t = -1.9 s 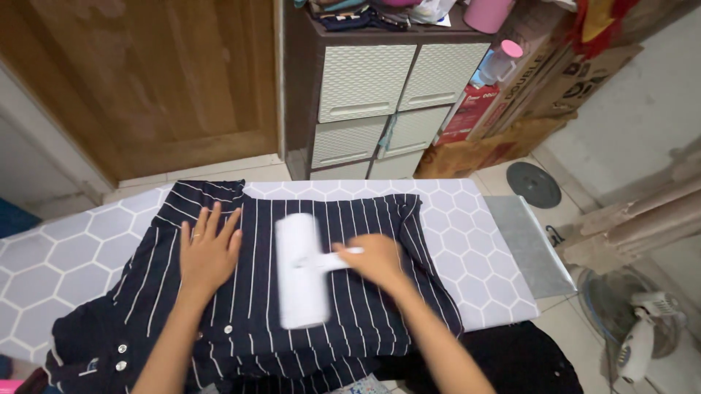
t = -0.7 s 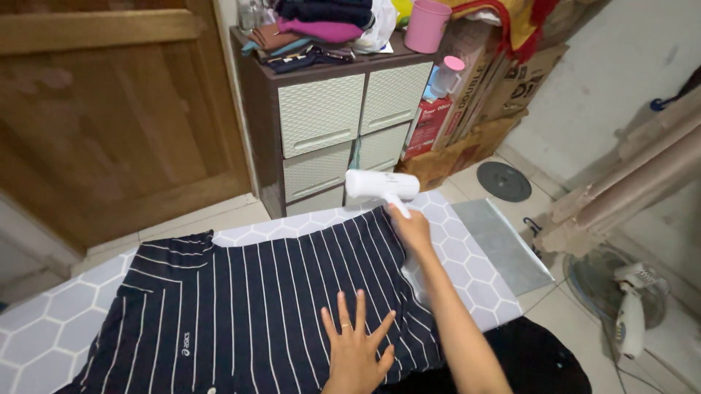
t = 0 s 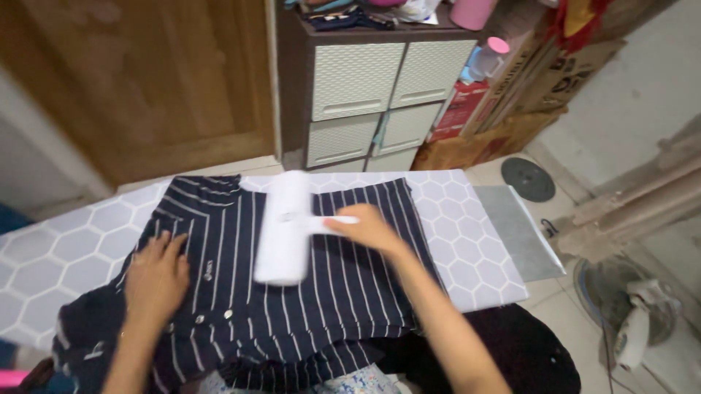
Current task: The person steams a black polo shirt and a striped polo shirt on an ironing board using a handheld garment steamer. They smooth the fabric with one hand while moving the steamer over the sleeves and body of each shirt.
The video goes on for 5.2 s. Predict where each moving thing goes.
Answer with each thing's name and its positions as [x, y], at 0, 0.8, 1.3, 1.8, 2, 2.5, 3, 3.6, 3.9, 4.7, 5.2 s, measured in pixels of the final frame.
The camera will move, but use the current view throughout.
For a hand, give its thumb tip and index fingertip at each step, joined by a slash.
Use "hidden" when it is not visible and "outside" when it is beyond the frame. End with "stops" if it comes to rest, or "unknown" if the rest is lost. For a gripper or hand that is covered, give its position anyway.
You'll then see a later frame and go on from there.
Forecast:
white handheld lint roller: [287, 228] [348, 237] [361, 236] [299, 240] [171, 258] [319, 237] [205, 246] [393, 232] [406, 207] [447, 238] [282, 228]
left hand: [186, 254]/[183, 230] [161, 260]/[147, 236] [141, 257]/[129, 261] [168, 231]/[144, 240] [151, 236]/[139, 238] [143, 233]/[133, 233] [143, 232]/[133, 236] [145, 236]/[135, 237] [179, 243]/[171, 227] [257, 254]/[250, 227] [250, 224]/[251, 203]
right hand: [327, 223]/[335, 231] [377, 224]/[394, 235] [390, 228]/[403, 240] [334, 222]/[351, 233] [207, 230]/[233, 232] [335, 222]/[346, 231] [224, 220]/[245, 228] [404, 220]/[414, 236] [404, 210]/[409, 235] [462, 228]/[467, 234] [304, 206]/[314, 211]

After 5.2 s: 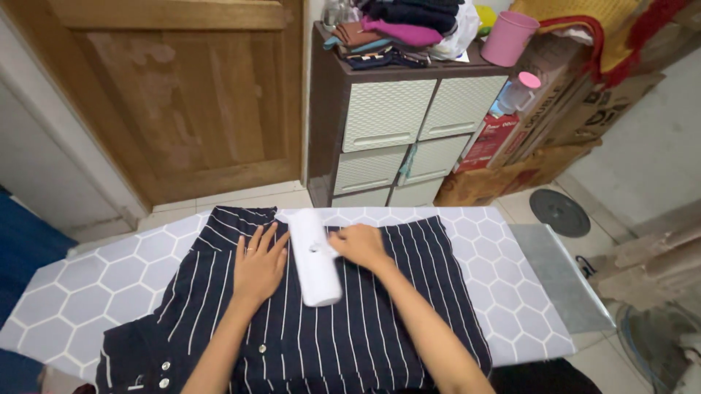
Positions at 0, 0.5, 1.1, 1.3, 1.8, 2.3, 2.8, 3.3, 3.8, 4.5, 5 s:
white handheld lint roller: [314, 257] [471, 245] [443, 266] [525, 258] [361, 257] [497, 274] [343, 311] [457, 265] [425, 251] [345, 270] [522, 249]
left hand: [285, 252]/[288, 231] [287, 249]/[291, 227] [289, 250]/[292, 230] [294, 255]/[297, 235] [310, 259]/[309, 235] [307, 259]/[306, 234] [304, 258]/[305, 233] [303, 255]/[302, 231] [302, 252]/[304, 228] [300, 255]/[300, 230] [294, 254]/[289, 228]
right hand: [337, 237]/[346, 242] [487, 238]/[498, 246] [459, 257]/[463, 264] [521, 260]/[517, 286] [385, 246]/[386, 256] [507, 266]/[524, 274] [371, 290]/[384, 296] [476, 256]/[486, 263] [438, 242]/[446, 245] [365, 253]/[375, 253] [517, 265]/[533, 275]

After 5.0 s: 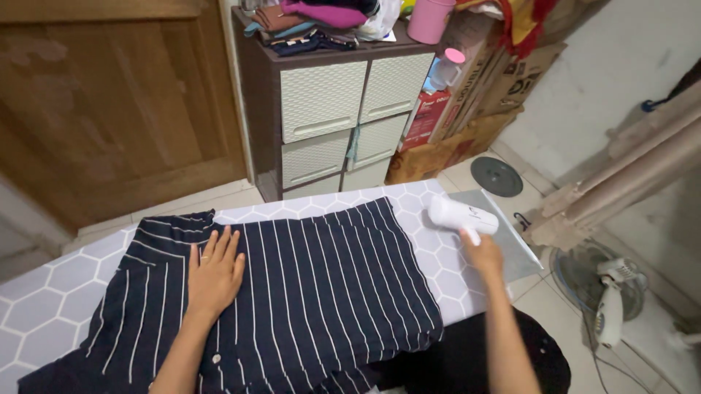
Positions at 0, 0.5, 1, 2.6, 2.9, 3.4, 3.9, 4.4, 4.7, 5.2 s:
navy striped polo shirt: [250, 312] [265, 306] [305, 300] [262, 1] [281, 167] [280, 251] [282, 265] [288, 262] [286, 263] [277, 295]
left hand: [242, 257]/[232, 232] [159, 283]/[120, 271] [280, 257]/[265, 253] outside [111, 210]/[113, 197] [118, 315]/[120, 301] [190, 272]/[178, 268] [218, 265]/[196, 263] [245, 229]/[216, 224] outside
right hand: [462, 232]/[477, 239] [380, 229]/[378, 190] [393, 220]/[396, 220] [409, 126]/[410, 119] [419, 208]/[421, 205] [438, 283]/[438, 276] [363, 233]/[361, 213] [378, 205]/[388, 188] stops

